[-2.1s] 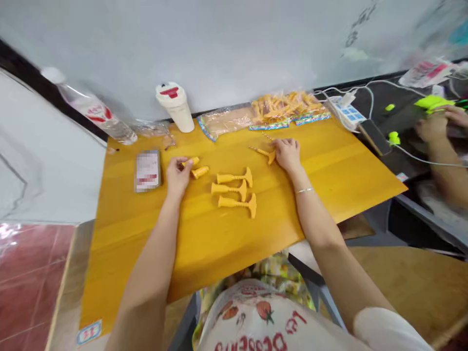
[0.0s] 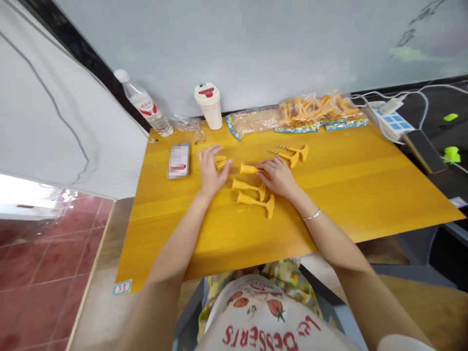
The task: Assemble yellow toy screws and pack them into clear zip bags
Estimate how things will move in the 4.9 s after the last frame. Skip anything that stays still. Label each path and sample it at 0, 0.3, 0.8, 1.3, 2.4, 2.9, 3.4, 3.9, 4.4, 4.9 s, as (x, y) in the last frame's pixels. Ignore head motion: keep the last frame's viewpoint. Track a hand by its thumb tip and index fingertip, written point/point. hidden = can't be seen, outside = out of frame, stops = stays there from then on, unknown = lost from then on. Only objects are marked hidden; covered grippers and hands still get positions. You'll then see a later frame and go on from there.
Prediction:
yellow T-handle corkscrew: (262, 171) (260, 172) (268, 166) (301, 147) (319, 144) (301, 140) stops
yellow plastic sleeve: (248, 169) (248, 169) (249, 171) (207, 146) (217, 143) stops
left hand: (231, 161)/(223, 149) (248, 176)/(258, 168) (253, 175)/(255, 168) (211, 147)/(208, 144) (220, 167)/(215, 151) (225, 182)/(216, 165) (221, 159)/(222, 150) (241, 189)/(245, 182) (240, 187)/(241, 179) (233, 175)/(229, 184)
right hand: (258, 173)/(255, 169) (259, 175)/(255, 171) (271, 169)/(267, 166) (296, 150)/(292, 147) (318, 139)/(325, 135) (305, 138)/(306, 135) (294, 155)/(293, 146) (278, 179)/(274, 173) (259, 184)/(257, 181) (260, 194)/(258, 198)

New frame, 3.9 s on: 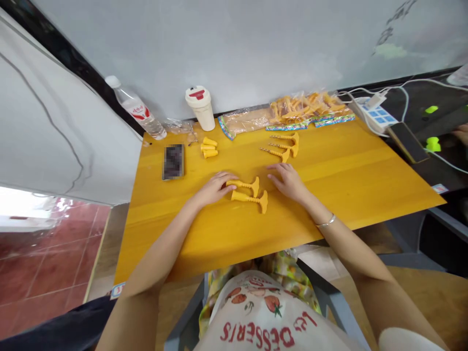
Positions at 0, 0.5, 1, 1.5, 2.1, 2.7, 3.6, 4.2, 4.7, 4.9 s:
yellow T-handle corkscrew: (280, 154) (280, 154) (280, 154) (280, 154) (280, 154) (280, 154) (280, 154) (276, 154) (244, 164) (245, 160)
yellow T-handle corkscrew: (290, 147) (290, 147) (290, 147) (290, 147) (290, 147) (290, 147) (290, 147) (269, 150) (253, 152) (247, 153)
yellow T-handle corkscrew: (291, 138) (291, 138) (291, 138) (291, 138) (291, 138) (291, 138) (291, 138) (276, 141) (241, 150) (240, 148)
yellow T-handle corkscrew: (250, 185) (252, 179) (249, 184) (288, 166) (277, 165) (274, 167) (274, 167) (274, 167) (257, 169) (257, 166)
yellow T-handle corkscrew: (258, 201) (258, 201) (258, 201) (258, 201) (258, 201) (250, 196) (253, 182) (260, 185) (254, 181) (253, 178)
yellow plastic sleeve: (233, 182) (230, 181) (225, 184) (207, 173) (214, 162) stops
left hand: (235, 187)/(238, 180) (233, 184)/(234, 178) (226, 174)/(222, 183) (201, 167)/(203, 177) (214, 166)/(210, 158) (243, 203)/(246, 194) (221, 174)/(223, 170) (265, 199)/(267, 175) (267, 191)/(264, 171) (270, 188)/(261, 166)
right hand: (270, 176)/(266, 170) (251, 180)/(249, 178) (253, 191)/(252, 194) (288, 175)/(277, 177) (272, 173)/(274, 161) (250, 198)/(250, 191) (262, 190)/(252, 190) (276, 143)/(275, 140) (244, 142)/(235, 147) (258, 136)/(252, 133)

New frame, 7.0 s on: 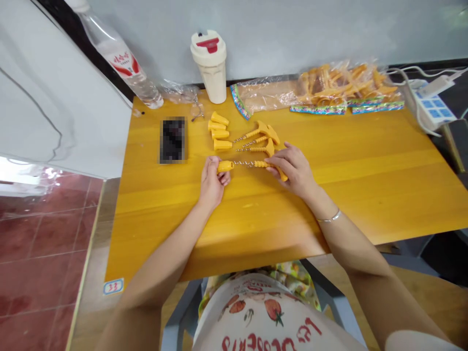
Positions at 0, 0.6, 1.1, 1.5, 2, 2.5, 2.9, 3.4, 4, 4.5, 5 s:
yellow T-handle corkscrew: (269, 166) (266, 171) (261, 179) (261, 177) (257, 171) (262, 175) (260, 180) (260, 178) (263, 177) (266, 173) (268, 177)
yellow plastic sleeve: (225, 166) (238, 174) (234, 181) (231, 181) (228, 177) (231, 182) (231, 184) (230, 180) (236, 181) (241, 176) (242, 184)
left hand: (220, 155)/(218, 166) (243, 174)/(239, 170) (249, 185)/(246, 178) (246, 184)/(243, 178) (244, 179)/(241, 173) (246, 185)/(244, 177) (246, 185)/(245, 179) (245, 182)/(243, 176) (250, 187)/(242, 171) (246, 183)/(239, 172) (246, 192)/(240, 184)
right hand: (269, 169)/(264, 163) (267, 171)/(266, 163) (265, 168)/(257, 162) (263, 181)/(260, 186) (270, 164)/(259, 156) (262, 175)/(261, 183) (263, 164)/(264, 193) (256, 185)/(256, 171) (266, 169)/(267, 190) (274, 161)/(273, 184) (278, 163)/(276, 184)

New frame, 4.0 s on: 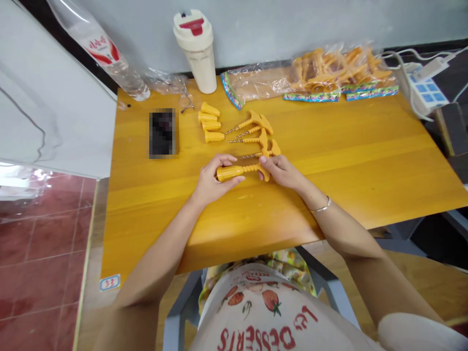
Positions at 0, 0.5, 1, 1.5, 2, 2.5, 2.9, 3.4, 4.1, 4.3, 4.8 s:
yellow T-handle corkscrew: (270, 151) (270, 151) (270, 151) (270, 151) (265, 157) (269, 146) (262, 154) (256, 160) (251, 153) (256, 150) (257, 157)
yellow T-handle corkscrew: (256, 168) (259, 163) (261, 167) (259, 194) stops
yellow plastic sleeve: (214, 137) (214, 137) (214, 137) (214, 137) (218, 146) (226, 151) (234, 159) (226, 159) (223, 157) (226, 158) (229, 159)
yellow plastic sleeve: (229, 173) (233, 167) (235, 176) (238, 199) stops
left hand: (243, 178)/(235, 162) (239, 174)/(232, 163) (240, 183)/(233, 176) (228, 162)/(221, 161) (224, 151)/(217, 146) (230, 158)/(221, 149) (238, 164)/(231, 153) (236, 164)/(229, 157) (235, 163)/(229, 153) (237, 165)/(230, 154) (241, 166)/(235, 156)
right hand: (259, 158)/(261, 180) (266, 149)/(266, 174) (271, 152)/(269, 174) (276, 140)/(278, 144) (266, 159)/(267, 152) (269, 148)/(269, 141) (261, 156)/(262, 150) (263, 166)/(248, 154) (267, 146)/(258, 141) (261, 153)/(260, 156) (260, 149)/(270, 162)

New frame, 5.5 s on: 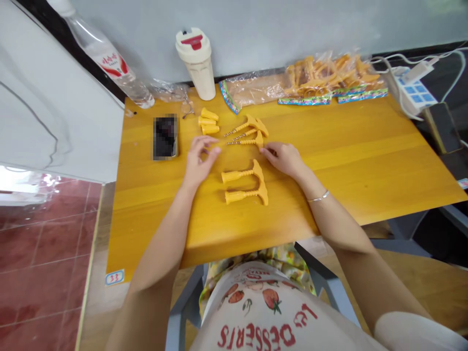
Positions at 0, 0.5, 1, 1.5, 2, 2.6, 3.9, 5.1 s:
yellow T-handle corkscrew: (253, 141) (254, 144) (257, 143) (271, 139) (276, 144) (258, 153) (250, 148) (242, 158)
yellow plastic sleeve: (210, 130) (214, 132) (214, 145) (217, 146) (227, 151) (230, 156) (226, 153) (226, 163)
yellow plastic sleeve: (206, 122) (206, 122) (206, 122) (206, 122) (206, 122) (206, 122) (206, 122) (218, 135)
left hand: (221, 150)/(219, 143) (220, 135)/(211, 128) (219, 149)/(211, 144) (223, 150)/(215, 146) (232, 157)/(225, 148) (235, 157)/(233, 152) (233, 158)/(225, 152) (219, 141)/(207, 136)
right hand: (260, 151)/(263, 158) (263, 153)/(251, 151) (266, 142)/(259, 140) (283, 126)/(277, 132) (283, 123)/(281, 133) (267, 138)/(259, 140) (263, 140)/(256, 152) (259, 128)/(262, 116)

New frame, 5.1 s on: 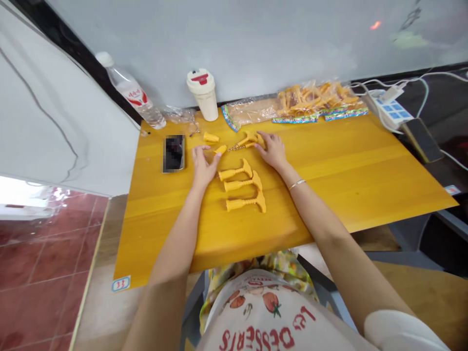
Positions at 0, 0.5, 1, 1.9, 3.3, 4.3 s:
yellow T-handle corkscrew: (246, 138) (245, 139) (247, 121) (256, 129) (246, 152) (243, 153)
left hand: (221, 155)/(211, 151) (216, 151)/(210, 148) (210, 150)/(207, 146) (221, 153)/(219, 147) (223, 158)/(216, 151) (227, 161)/(222, 153)
right hand: (256, 144)/(259, 133) (247, 137)/(252, 140) (256, 120)/(252, 126) (270, 128)/(263, 136) unknown

